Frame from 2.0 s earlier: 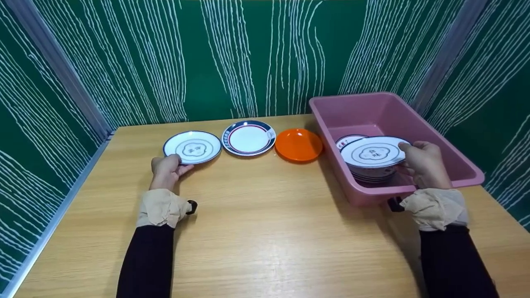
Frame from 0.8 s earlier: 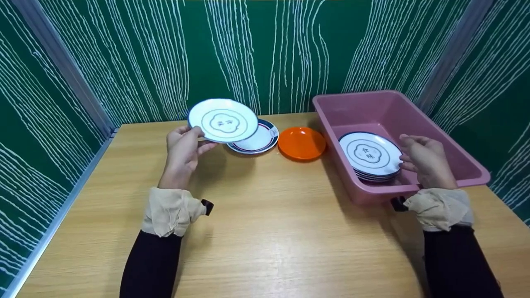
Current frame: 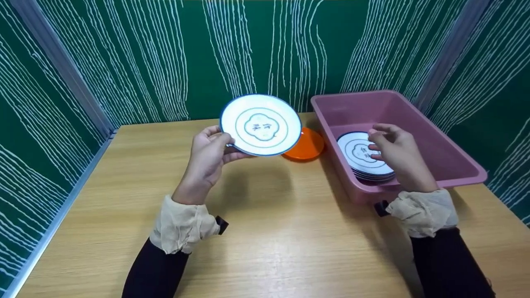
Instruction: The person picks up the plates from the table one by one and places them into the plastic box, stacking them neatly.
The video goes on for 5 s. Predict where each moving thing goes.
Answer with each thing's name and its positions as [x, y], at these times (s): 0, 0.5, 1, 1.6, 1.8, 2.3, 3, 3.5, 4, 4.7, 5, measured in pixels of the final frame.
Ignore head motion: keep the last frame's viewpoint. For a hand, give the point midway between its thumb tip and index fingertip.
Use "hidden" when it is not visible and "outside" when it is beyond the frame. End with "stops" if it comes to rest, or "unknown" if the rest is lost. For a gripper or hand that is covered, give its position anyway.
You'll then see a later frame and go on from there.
white blue-rimmed plate with center emblem: [261, 125] [281, 133] [289, 139] [296, 142] [301, 141] [335, 126] [376, 125] [380, 136] [374, 144] [377, 149] [376, 150]
left hand: [240, 130] [259, 138] [267, 146] [275, 151] [280, 151] [278, 150] [244, 147] [240, 146] [236, 149] [245, 148] [244, 150]
right hand: [382, 125] [356, 127] [339, 136] [343, 141] [349, 139] [382, 124] [425, 119] [426, 128] [416, 133] [412, 140] [415, 140]

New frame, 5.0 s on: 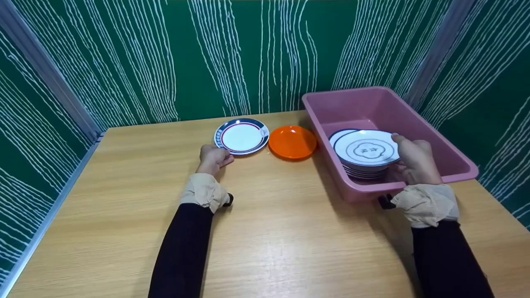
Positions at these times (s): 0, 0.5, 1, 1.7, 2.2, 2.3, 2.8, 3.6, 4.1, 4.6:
white blue-rimmed plate with center emblem: [368, 148] [361, 150] [358, 151] [357, 155] stops
white plate with navy band and red ring: [242, 137] [240, 137] [239, 140] [240, 138] [235, 124] [238, 122] [264, 118] [295, 125] [311, 130] [328, 127]
left hand: [235, 150] [235, 149] [230, 150] [230, 138] [224, 128] [225, 125] [246, 118] [271, 124] [288, 132] [296, 135]
right hand: [406, 136] [403, 137] [402, 133] [391, 130] [392, 127] [392, 126] [387, 119] [368, 119] [360, 123] [374, 122]

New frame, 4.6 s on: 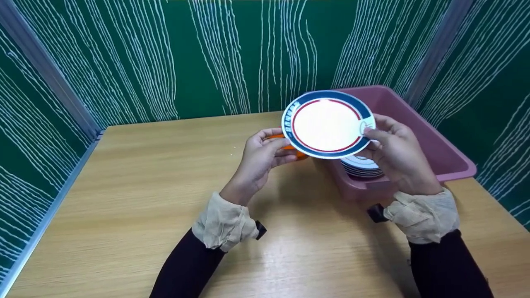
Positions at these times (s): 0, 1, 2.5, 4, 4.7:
white plate with navy band and red ring: [328, 124] [375, 122] [377, 139] [369, 140] [367, 150]
small orange plate: [291, 148] [291, 148] [291, 148] [298, 138] [287, 131]
left hand: [296, 133] [265, 142] [274, 143] [279, 149] [267, 139]
right hand: [374, 120] [414, 113] [413, 135] [391, 138] [386, 134]

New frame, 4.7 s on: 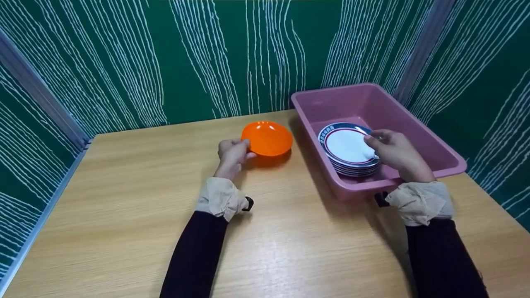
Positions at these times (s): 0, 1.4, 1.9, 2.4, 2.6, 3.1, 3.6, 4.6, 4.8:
small orange plate: [267, 138] [319, 128] [335, 125] [346, 122] [348, 122] [360, 124] [366, 132] [365, 142] [363, 141]
left hand: [258, 142] [300, 133] [318, 138] [337, 162] [340, 166] stops
right hand: [375, 133] [352, 121] [369, 119] [379, 116] [383, 116] [393, 120] [395, 126] [395, 134] [399, 133]

